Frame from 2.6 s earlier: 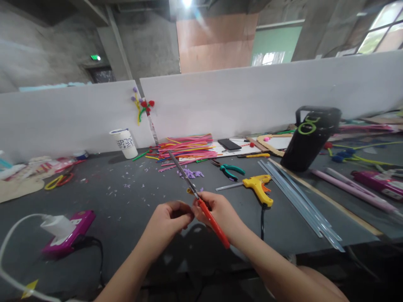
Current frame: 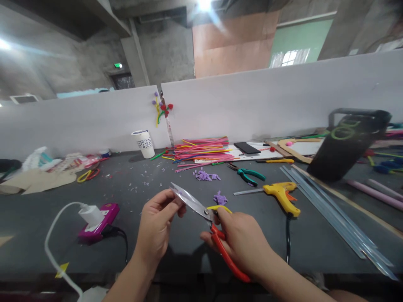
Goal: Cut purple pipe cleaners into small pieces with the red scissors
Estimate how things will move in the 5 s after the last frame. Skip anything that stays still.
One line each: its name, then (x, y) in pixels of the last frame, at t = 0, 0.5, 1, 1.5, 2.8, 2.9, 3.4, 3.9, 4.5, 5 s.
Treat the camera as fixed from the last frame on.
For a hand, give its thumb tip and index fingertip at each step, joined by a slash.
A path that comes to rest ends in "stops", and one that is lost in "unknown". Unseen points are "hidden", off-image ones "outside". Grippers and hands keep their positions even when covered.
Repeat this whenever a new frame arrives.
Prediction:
red-handled scissors: (212, 219) (211, 219) (211, 219) (211, 218) (225, 201) (226, 201) (214, 217) (212, 219) (212, 218) (217, 216)
short purple pipe cleaner piece: (178, 195) (179, 195) (180, 195) (181, 196) (208, 217) (211, 218) (183, 197) (180, 198) (181, 198) (190, 201)
left hand: (183, 199)/(183, 199) (183, 198)/(183, 199) (183, 197)/(183, 197) (184, 198)/(185, 198) (209, 219)/(209, 222) (212, 222)/(213, 226) (187, 199)/(186, 196) (184, 201)/(186, 199) (186, 201)/(185, 195) (194, 204)/(194, 204)
right hand: (202, 233)/(217, 226) (202, 231)/(218, 227) (202, 231)/(217, 228) (202, 230)/(217, 227) (213, 215)/(214, 219) (214, 215)/(215, 220) (208, 229)/(218, 221) (207, 227)/(220, 225) (205, 228)/(221, 225) (208, 222)/(220, 227)

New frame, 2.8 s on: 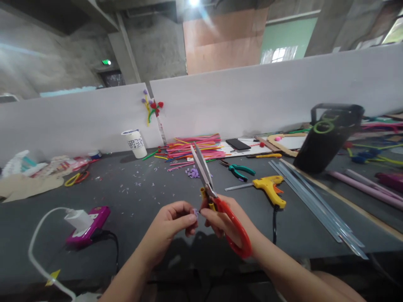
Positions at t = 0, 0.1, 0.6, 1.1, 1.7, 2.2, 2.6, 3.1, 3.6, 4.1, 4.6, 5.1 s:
red-handled scissors: (213, 198) (214, 197) (204, 214) (202, 215) (201, 215) (206, 213) (213, 201) (214, 202) (208, 213) (205, 216) stops
short purple pipe cleaner piece: (196, 214) (199, 215) (171, 196) (168, 198) (169, 197) (178, 200) (205, 219) (193, 209) (180, 198) (172, 195) (172, 194) (175, 197)
left hand: (197, 217)/(197, 219) (200, 219)/(201, 222) (174, 198)/(174, 195) (172, 200)/(173, 197) (173, 200)/(173, 194) (182, 203)/(183, 202) (205, 223)/(206, 223) (205, 219)/(210, 219) (183, 200)/(183, 200) (178, 198)/(177, 197) (177, 199)/(176, 195) (176, 200)/(176, 200)
right hand: (202, 212)/(203, 216) (202, 212)/(203, 216) (197, 225)/(208, 217) (196, 224)/(209, 222) (195, 225)/(210, 221) (197, 219)/(209, 223) (206, 217)/(207, 217) (210, 216)/(212, 215) (201, 225)/(210, 218) (202, 225)/(212, 221) (200, 225)/(213, 222) (197, 231)/(211, 229)

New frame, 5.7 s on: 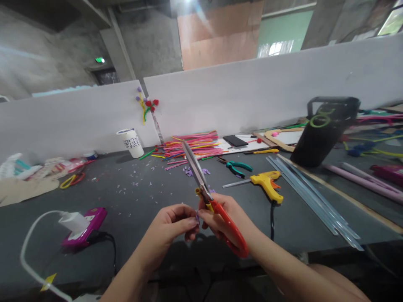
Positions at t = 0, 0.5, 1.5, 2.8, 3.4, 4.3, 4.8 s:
red-handled scissors: (209, 200) (210, 202) (203, 212) (201, 212) (200, 212) (211, 199) (221, 189)
short purple pipe cleaner piece: (197, 217) (202, 213) (167, 194) (166, 194) (167, 193) (200, 221) (203, 210)
left hand: (197, 220)/(199, 222) (203, 218)/(203, 219) (173, 197)/(173, 195) (170, 196)/(170, 193) (169, 197)/(169, 193) (199, 221)/(203, 222) (198, 211)/(198, 220)
right hand: (199, 216)/(202, 216) (207, 215)/(207, 215) (200, 221)/(211, 218) (197, 221)/(210, 218) (197, 221)/(211, 219) (202, 215)/(205, 216) (206, 202)/(208, 205)

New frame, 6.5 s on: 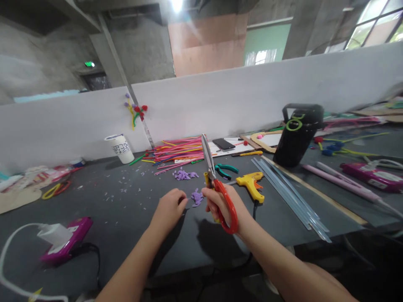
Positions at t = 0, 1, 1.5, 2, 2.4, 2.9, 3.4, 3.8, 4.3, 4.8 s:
red-handled scissors: (215, 182) (216, 183) (223, 182) (211, 185) (208, 190) (207, 189) (213, 184) (212, 183) (201, 197) (196, 198)
pile of purple pipe cleaner pieces: (184, 175) (184, 175) (184, 175) (185, 179) (186, 182) (191, 182) (186, 183) (180, 184) (177, 186) (177, 186)
left hand: (186, 200)/(189, 204) (177, 203)/(175, 210) (167, 186)/(167, 184) unknown
right hand: (203, 190)/(212, 202) (206, 192)/(212, 198) (212, 188)/(218, 196) (201, 192)/(207, 197) (198, 198)/(204, 203) (197, 196)/(203, 200) (200, 191)/(207, 197) (202, 191)/(207, 196) (188, 208)/(193, 212) (186, 210)/(190, 216)

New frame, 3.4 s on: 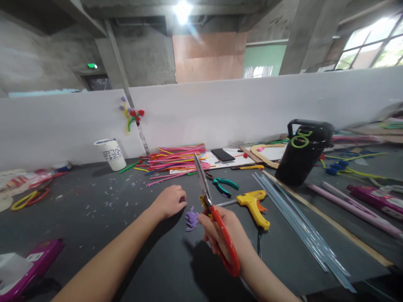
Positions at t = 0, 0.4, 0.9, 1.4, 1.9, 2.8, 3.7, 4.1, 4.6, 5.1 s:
red-handled scissors: (212, 209) (211, 207) (197, 227) (191, 228) (201, 219) (185, 246) (181, 257) (181, 257) (178, 259) (180, 240)
pile of purple pipe cleaner pieces: (180, 200) (174, 202) (169, 204) stops
short purple pipe cleaner piece: hidden hidden (180, 239) (177, 246) (177, 245) (149, 233) (133, 235) (132, 235) (126, 238) (154, 248)
left hand: (185, 202)/(186, 204) (176, 192)/(176, 194) (183, 247)/(179, 233) (179, 252)/(176, 241) (178, 243)/(180, 248) (150, 236)/(150, 235) (138, 241)/(138, 238) (137, 240)/(138, 239) (131, 244)/(132, 238) (154, 251)/(156, 257)
right hand: (197, 216)/(204, 225) (198, 217)/(204, 223) (180, 242)/(186, 247) (177, 244)/(182, 253) (189, 236)/(191, 242) (175, 272)/(183, 255) (174, 275)/(187, 263) (172, 279)/(190, 267) (169, 279)/(188, 271) (166, 258)/(171, 260)

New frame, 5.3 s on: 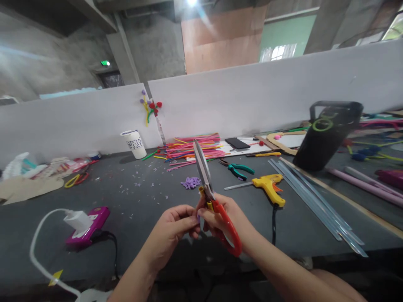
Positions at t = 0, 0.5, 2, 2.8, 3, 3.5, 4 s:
red-handled scissors: (212, 199) (211, 205) (203, 216) (203, 216) (203, 216) (202, 216) (218, 198)
short purple pipe cleaner piece: (201, 220) (201, 219) (168, 198) (168, 197) (168, 197) (169, 197) (202, 218)
left hand: (200, 217)/(203, 221) (199, 215)/(201, 223) (173, 201)/(175, 200) (172, 200)/(174, 198) (171, 199)/(173, 197) (170, 199)/(171, 197) (202, 220)/(203, 225)
right hand: (197, 214)/(200, 214) (205, 219)/(206, 218) (197, 225)/(209, 219) (196, 225)/(210, 220) (196, 226)/(210, 221) (197, 224)/(211, 224) (204, 213)/(205, 217)

